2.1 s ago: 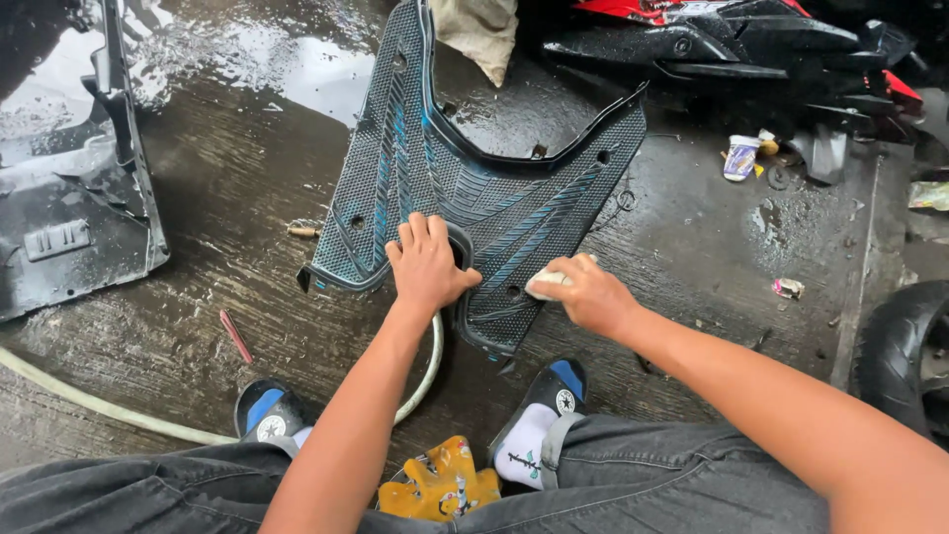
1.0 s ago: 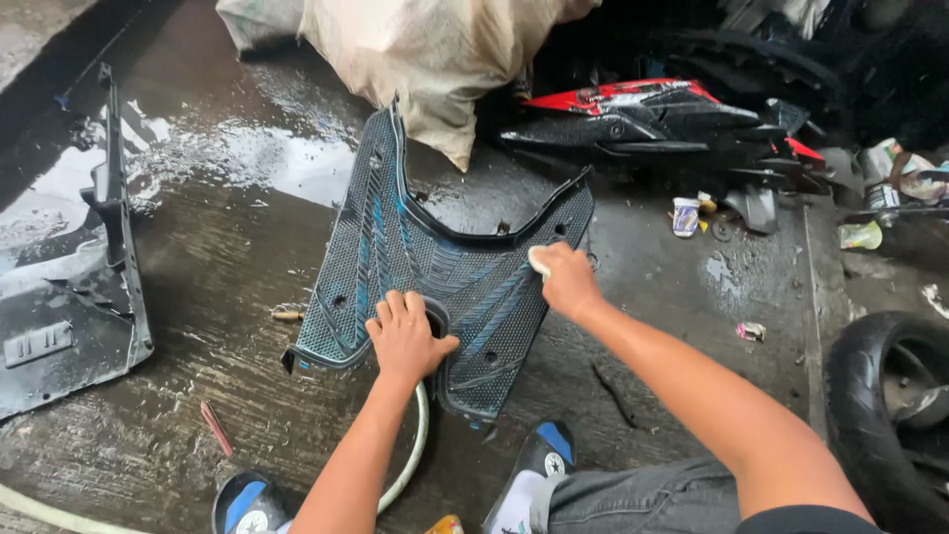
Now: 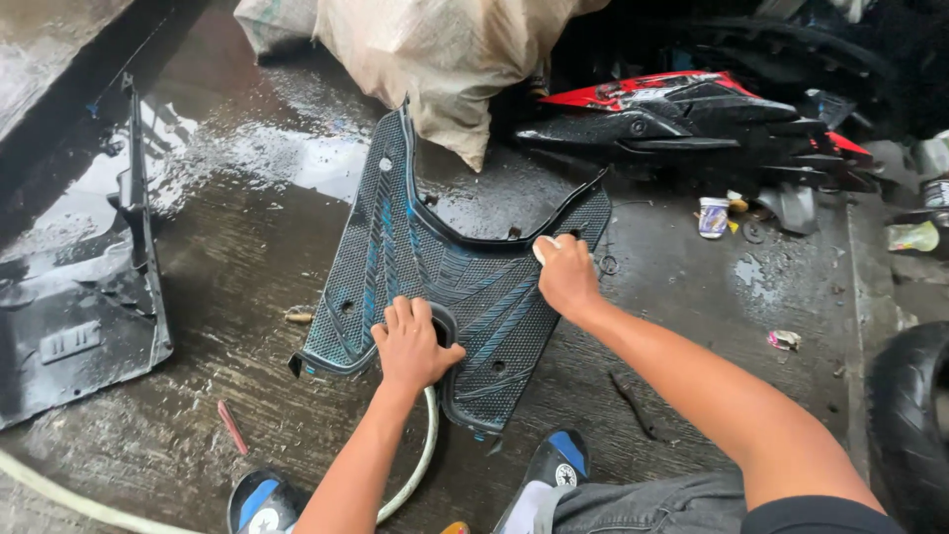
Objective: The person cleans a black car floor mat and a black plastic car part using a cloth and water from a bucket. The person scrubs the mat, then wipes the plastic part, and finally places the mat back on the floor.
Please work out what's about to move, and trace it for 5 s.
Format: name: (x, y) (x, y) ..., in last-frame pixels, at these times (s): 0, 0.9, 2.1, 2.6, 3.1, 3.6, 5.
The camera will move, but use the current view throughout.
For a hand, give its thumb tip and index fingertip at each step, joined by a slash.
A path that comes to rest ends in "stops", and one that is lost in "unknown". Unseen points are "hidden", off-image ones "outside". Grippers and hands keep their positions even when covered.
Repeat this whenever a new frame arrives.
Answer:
small white cloth: (544, 249) (514, 256) (542, 245) (611, 204) (558, 227) (539, 260) (534, 279)
right hand: (550, 260)/(536, 247) (517, 266)/(507, 259) (538, 263)/(520, 257) (609, 211)/(617, 189) (558, 233)/(553, 216) (553, 267)/(529, 259) (551, 283)/(525, 278)

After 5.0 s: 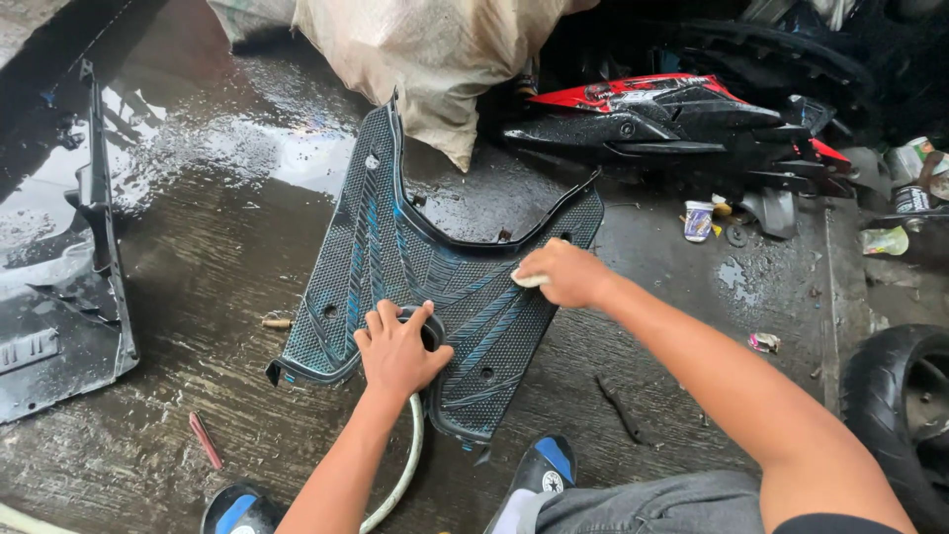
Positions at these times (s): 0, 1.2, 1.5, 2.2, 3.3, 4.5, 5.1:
black and blue textured floor mat: (439, 282) (443, 274) (440, 272) (444, 273) (458, 272) (441, 272) (465, 270)
small white cloth: (531, 277) (598, 272) (561, 314) (498, 414) (456, 393) (501, 371) (437, 315)
left hand: (448, 347)/(428, 308) (450, 338)/(431, 303) (452, 334)/(431, 297) (458, 328)/(431, 290) (432, 310)/(428, 298) (405, 286)/(398, 256) (319, 326)/(319, 330)
right hand: (548, 282)/(522, 277) (607, 287)/(592, 258) (566, 327)/(551, 299) (516, 437)/(482, 409) (489, 400)/(442, 389) (516, 378)/(480, 368) (462, 323)/(424, 311)

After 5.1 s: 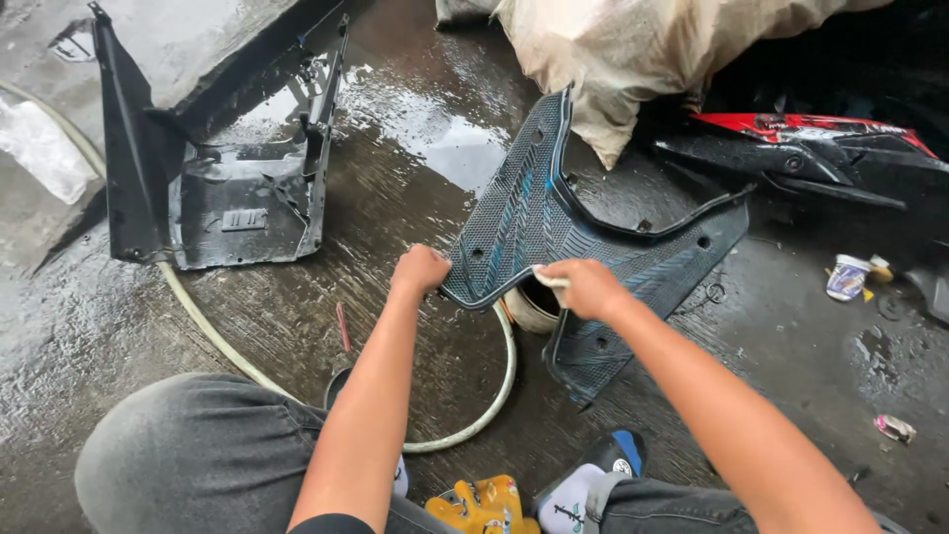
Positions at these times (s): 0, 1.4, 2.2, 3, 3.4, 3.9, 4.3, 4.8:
small white cloth: (552, 280) (526, 300) (555, 212) (572, 245) (549, 227) (523, 208) (525, 201) (548, 223)
left hand: (445, 263)/(442, 268) (491, 304)/(466, 286) (579, 249)/(568, 215) (563, 269)/(578, 246) (540, 236)/(550, 224) (513, 222)/(526, 207) (526, 219)/(526, 196) (541, 246)/(548, 225)
right hand: (573, 294)/(541, 274) (545, 308)/(523, 295) (576, 277)/(576, 251) stops

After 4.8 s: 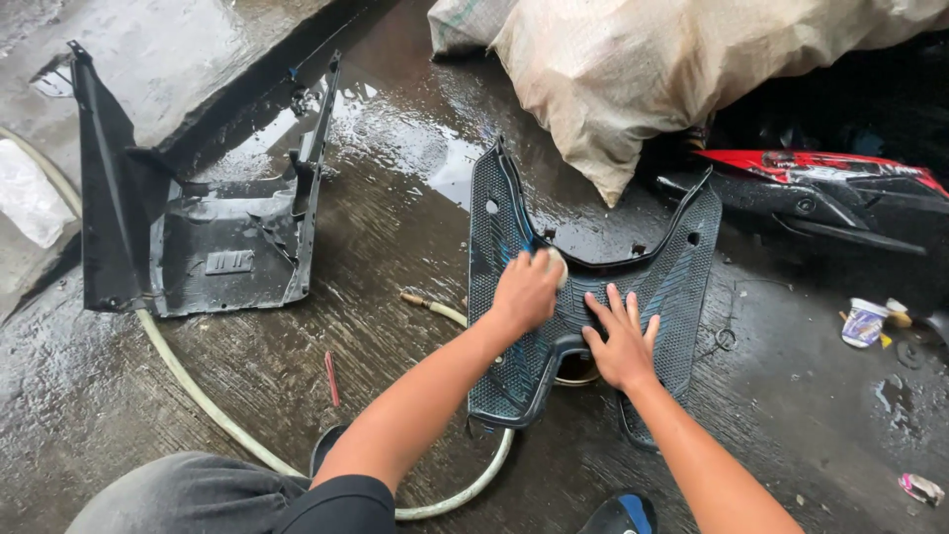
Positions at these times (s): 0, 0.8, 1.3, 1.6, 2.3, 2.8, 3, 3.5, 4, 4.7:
small white cloth: (555, 266) (499, 166) (513, 200) (515, 220) (500, 174) (523, 227) (515, 212) (485, 182) (481, 221) (485, 289)
left hand: (547, 290)/(555, 268) (492, 183)/(502, 158) (509, 216)/(516, 194) (527, 239)/(522, 215) (493, 187)/(503, 175) (519, 245)/(528, 225) (511, 220)/(520, 210) (487, 200)/(494, 178) (480, 244)/(488, 219) (482, 297)/(492, 280)

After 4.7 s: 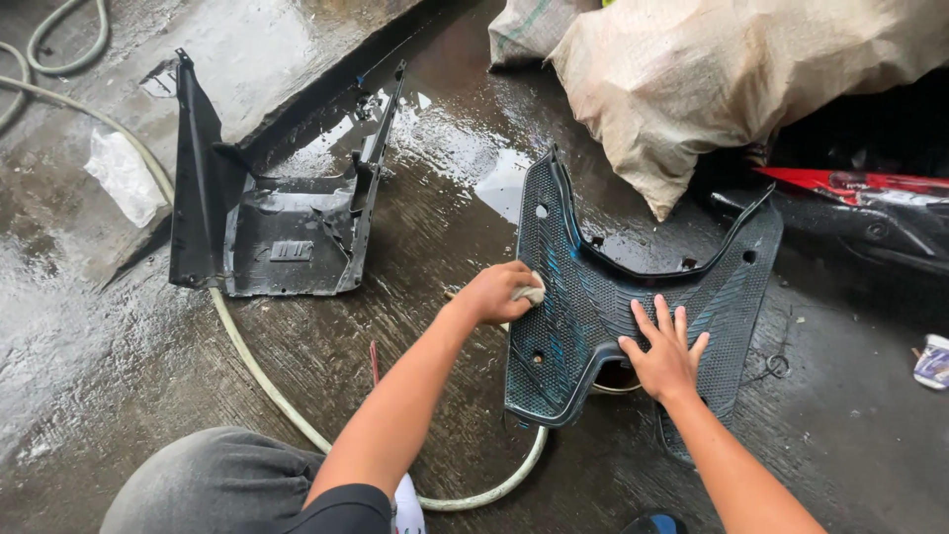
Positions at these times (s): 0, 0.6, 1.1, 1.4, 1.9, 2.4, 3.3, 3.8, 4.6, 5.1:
small white cloth: (529, 291) (549, 265) (550, 243) (554, 272) (564, 303) (581, 332) (562, 378) (536, 377) (480, 317) (501, 329)
left hand: (526, 299)/(537, 283) (542, 283)/(558, 269) (547, 267)/(557, 245) (548, 293)/(562, 274) (553, 326)/(570, 307) (575, 353)/(587, 331) (536, 398)/(557, 392) (500, 385)/(523, 387) (479, 326)/(485, 309) (511, 335)/(494, 329)

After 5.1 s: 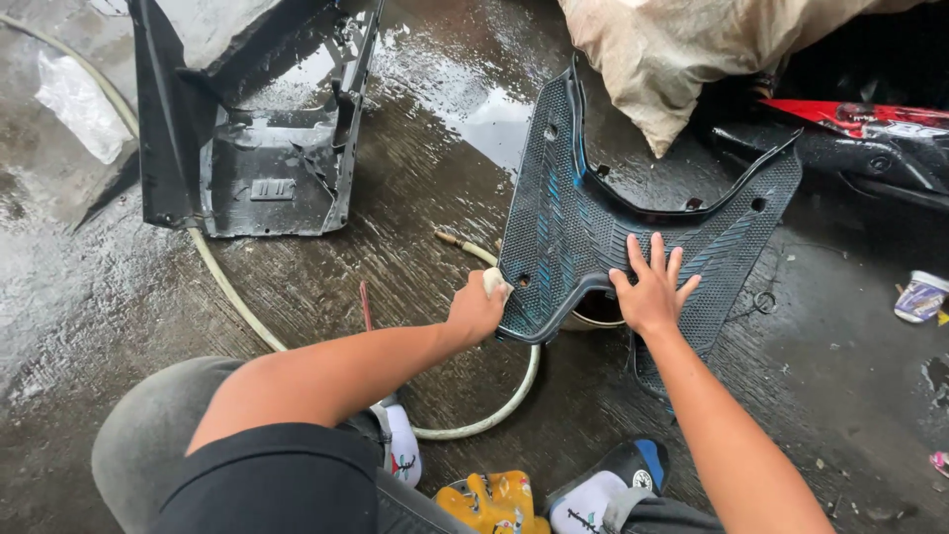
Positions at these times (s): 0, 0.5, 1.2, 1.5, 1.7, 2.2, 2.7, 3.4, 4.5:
small white cloth: (494, 282) (501, 260) (485, 243) (521, 211) (518, 208) (522, 206) (513, 234) (551, 233) (607, 288)
left hand: (505, 288)/(487, 283) (492, 239)/(484, 248) (464, 208)/(467, 229) (539, 219)/(500, 203) (530, 207)/(506, 212) (529, 214)/(515, 203) (521, 238)/(499, 233) (564, 256)/(544, 232) (567, 309)/(567, 291)
right hand: (614, 271)/(633, 240) (614, 275)/(634, 243) (613, 277)/(632, 245) (617, 276)/(636, 245) (617, 275)/(636, 244) (617, 275)/(635, 245) (617, 275)/(637, 245) (614, 275)/(635, 246) (629, 303)/(603, 285)

